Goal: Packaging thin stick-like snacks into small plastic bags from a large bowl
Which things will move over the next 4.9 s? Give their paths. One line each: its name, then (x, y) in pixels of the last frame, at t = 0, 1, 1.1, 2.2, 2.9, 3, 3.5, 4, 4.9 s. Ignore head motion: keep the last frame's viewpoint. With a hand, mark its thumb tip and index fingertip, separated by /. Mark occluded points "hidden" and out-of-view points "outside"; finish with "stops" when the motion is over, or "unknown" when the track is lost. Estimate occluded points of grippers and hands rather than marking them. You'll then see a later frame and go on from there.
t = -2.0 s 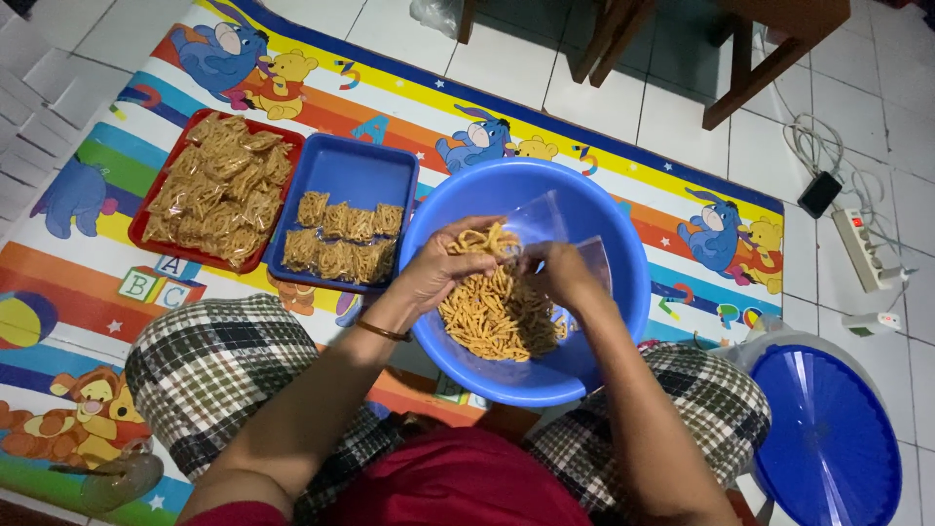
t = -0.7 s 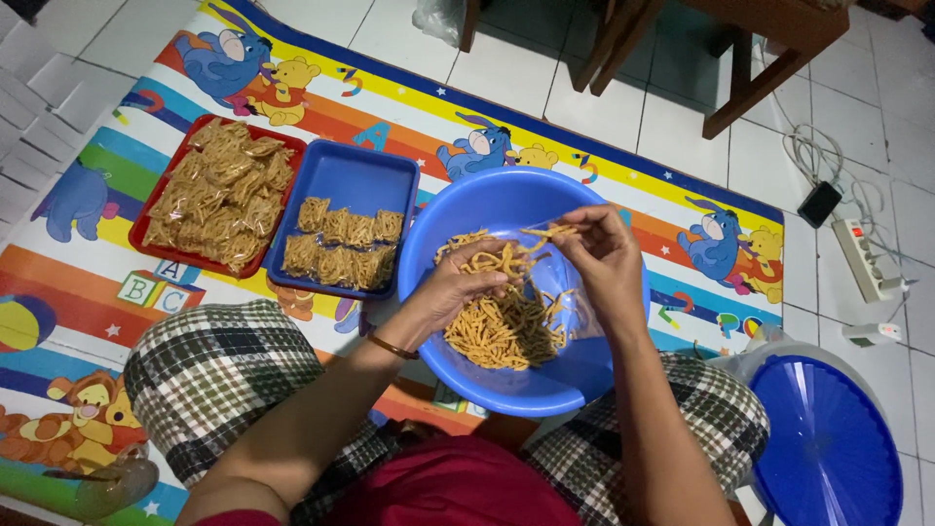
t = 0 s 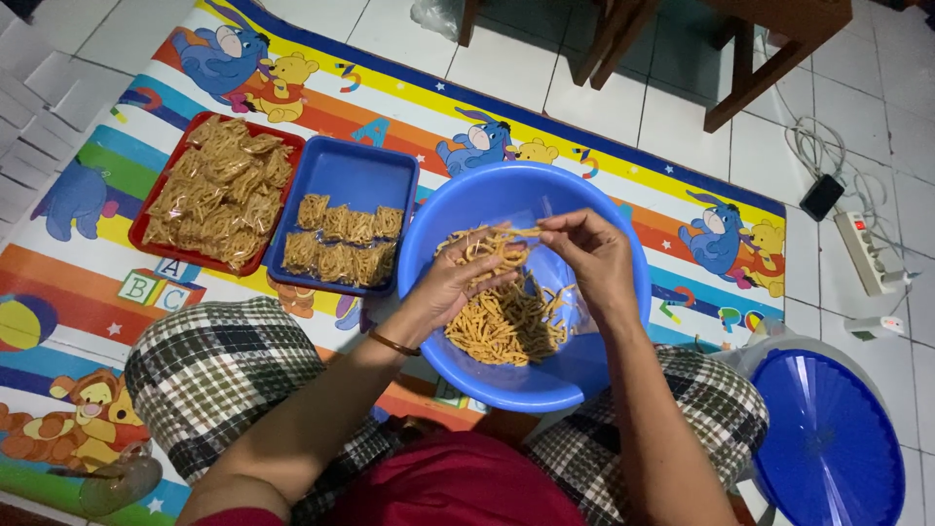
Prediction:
small clear plastic bag of snack sticks: (494, 248) (480, 239) (480, 238) (494, 252) (502, 259) (501, 260) (470, 227) (484, 236) (481, 232)
thin yellow snack stick: hidden hidden (515, 269) (545, 219) (520, 245) hidden hidden hidden hidden
left hand: (500, 259)/(504, 224) (485, 251)/(482, 218) (483, 251)/(481, 219) (502, 267)/(500, 231) (507, 277)/(507, 245) (508, 275)/(509, 244) (470, 235)/(473, 206) (483, 256)/(485, 221) (485, 249)/(481, 217)
right hand: (541, 238)/(547, 226) (526, 282)/(519, 276) (537, 273)/(532, 264) (564, 233)/(567, 222) (548, 243)/(549, 237) (535, 242)/(546, 229) (537, 276)/(536, 263) (486, 257)/(496, 257) (602, 439)/(610, 453)

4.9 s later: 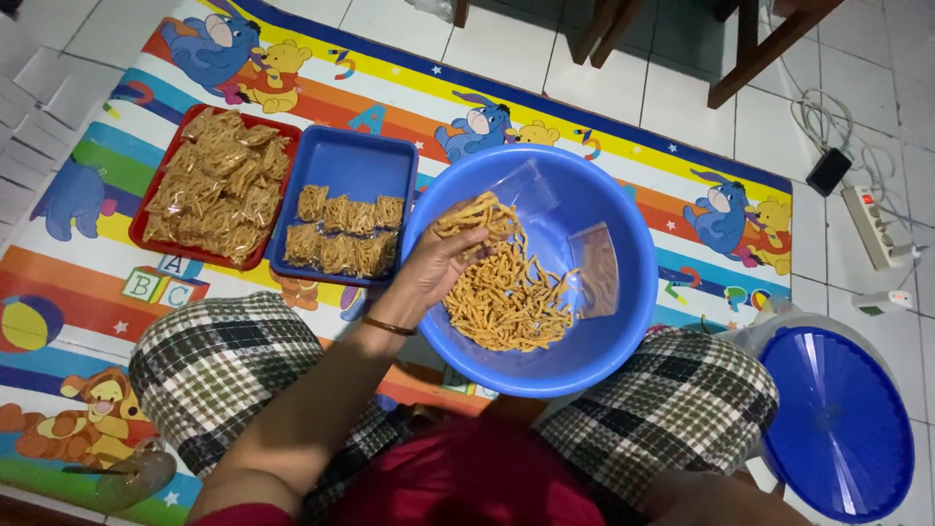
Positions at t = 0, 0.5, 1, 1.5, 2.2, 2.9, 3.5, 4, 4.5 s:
small clear plastic bag of snack sticks: (479, 215) (483, 219) (480, 219) (495, 242) (509, 253) (506, 249) (497, 216) (491, 223) (498, 235)
curved yellow snack sticks: hidden hidden hidden (586, 227) (537, 244) hidden hidden hidden hidden
left hand: (484, 233)/(479, 200) (485, 237)/(480, 203) (483, 241)/(477, 213) (497, 262)/(494, 226) (511, 268)/(514, 244) (517, 257)/(519, 219) (484, 225)/(482, 189) (475, 233)/(478, 206) (470, 220)/(488, 208)
right hand: (606, 424)/(614, 437) (534, 297)/(532, 280) (518, 306)/(518, 296) (609, 245)/(621, 234) (556, 246)/(562, 243) (535, 240)/(545, 211) (587, 227)/(582, 210) (566, 266)/(565, 269) (592, 222)/(603, 213)

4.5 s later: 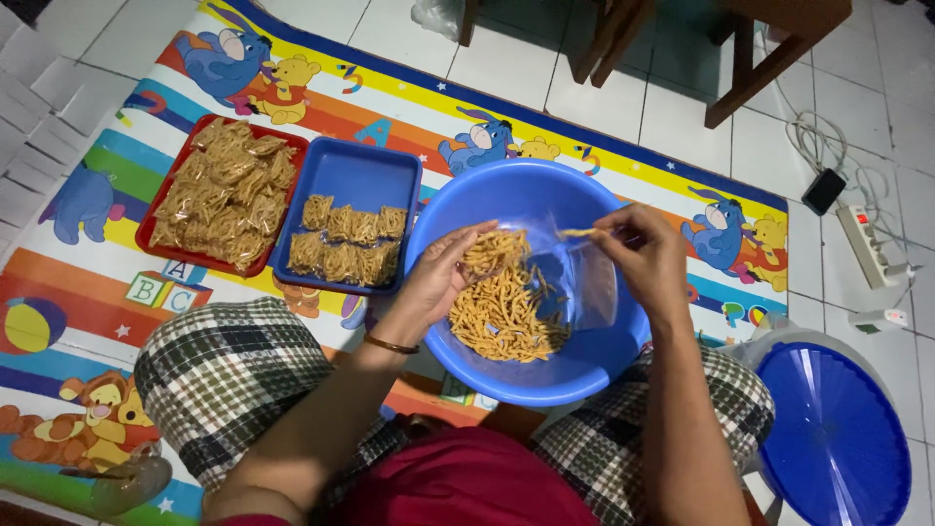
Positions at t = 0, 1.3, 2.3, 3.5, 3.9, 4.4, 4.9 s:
thin yellow snack stick: (577, 232) (538, 242) hidden hidden hidden hidden hidden
left hand: (469, 233)/(487, 221) (503, 268)/(506, 237) (478, 237)/(484, 216) (497, 262)/(498, 227) (475, 237)/(501, 233) (499, 259)/(494, 214) (498, 263)/(495, 224)
right hand: (588, 237)/(599, 228) (549, 249)/(561, 236) (544, 281)/(546, 277) (548, 241)/(560, 227) (523, 266)/(530, 253) (518, 303)/(518, 296) (528, 290)/(530, 285)

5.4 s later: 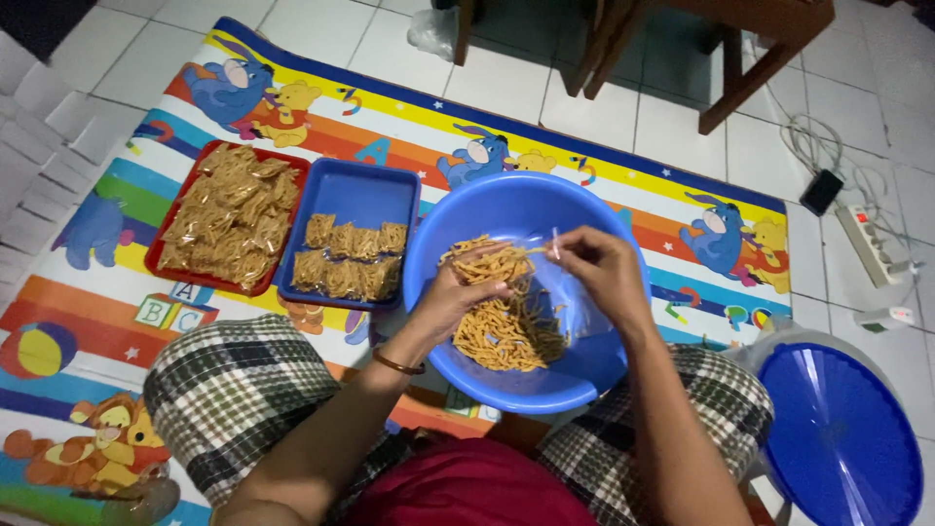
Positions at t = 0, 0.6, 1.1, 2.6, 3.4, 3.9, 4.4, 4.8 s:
small clear plastic bag of snack sticks: (494, 264) (484, 248) (464, 242) (493, 262) (484, 264) (449, 232) (452, 242) (459, 245)
left hand: (506, 289)/(502, 245) (489, 267)/(487, 236) (461, 241)/(465, 218) (494, 271)/(493, 239) (489, 268)/(491, 236) (452, 236)/(449, 209) (459, 243)/(454, 212) (474, 258)/(464, 215)
right hand: (553, 259)/(554, 246) (556, 240)/(557, 225) (509, 295)/(500, 287) (591, 221)/(607, 214) (541, 244)/(519, 250) (517, 274)/(513, 270) (501, 291)/(507, 268) (523, 271)/(519, 266)

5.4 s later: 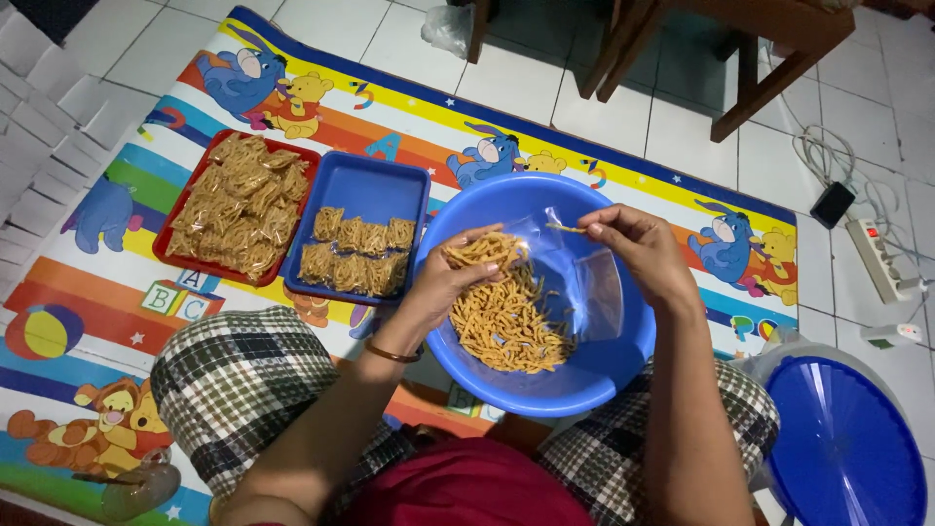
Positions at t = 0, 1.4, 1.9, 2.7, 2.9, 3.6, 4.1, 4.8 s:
small clear plastic bag of snack sticks: (488, 251) (495, 264) (461, 235) (469, 237) (469, 234) (472, 243) (488, 248) (496, 261)
thin yellow snack stick: (567, 228) (514, 246) hidden hidden hidden hidden hidden hidden
thin yellow snack stick: hidden hidden hidden hidden hidden hidden (578, 219) (533, 241)
left hand: (496, 270)/(492, 226) (507, 272)/(509, 243) (459, 229)/(466, 203) (465, 230)/(471, 203) (468, 230)/(474, 204) (474, 243)/(479, 215) (498, 273)/(494, 222) (506, 288)/(505, 238)
right hand: (586, 230)/(581, 220) (522, 249)/(539, 228) (536, 252)/(530, 226) (477, 256)/(472, 264) (479, 262)/(480, 269) (552, 247)/(545, 245) (596, 228)/(589, 203) (551, 250)/(574, 212)

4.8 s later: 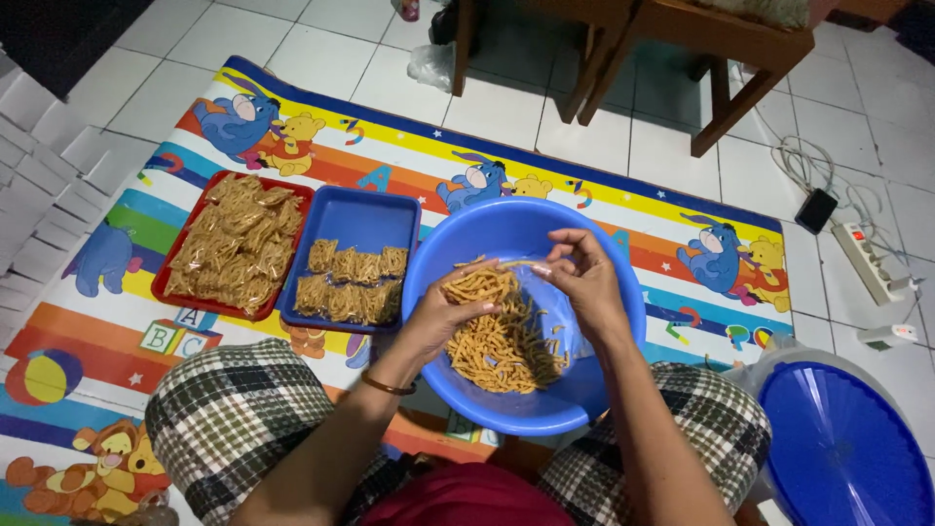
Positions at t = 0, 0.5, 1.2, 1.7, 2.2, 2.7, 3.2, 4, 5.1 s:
small clear plastic bag of snack sticks: (482, 285) (481, 290) (481, 284) (481, 287) (480, 288) (479, 289) (480, 291) (538, 255) (521, 272)
left hand: (492, 312)/(489, 263) (491, 309)/(490, 261) (492, 306)/(493, 263) (494, 310)/(495, 266) (494, 311)/(494, 267) (494, 311)/(494, 267) (496, 312)/(497, 267) (694, 452)/(693, 433) (485, 254)/(534, 283)
right hand: (534, 272)/(555, 235) (528, 276)/(538, 239) (537, 282)/(537, 250) (543, 265)/(552, 244) (516, 275)/(534, 244) (514, 277)/(537, 233) (508, 285)/(535, 229) (555, 246)/(552, 200) (572, 270)/(571, 220)

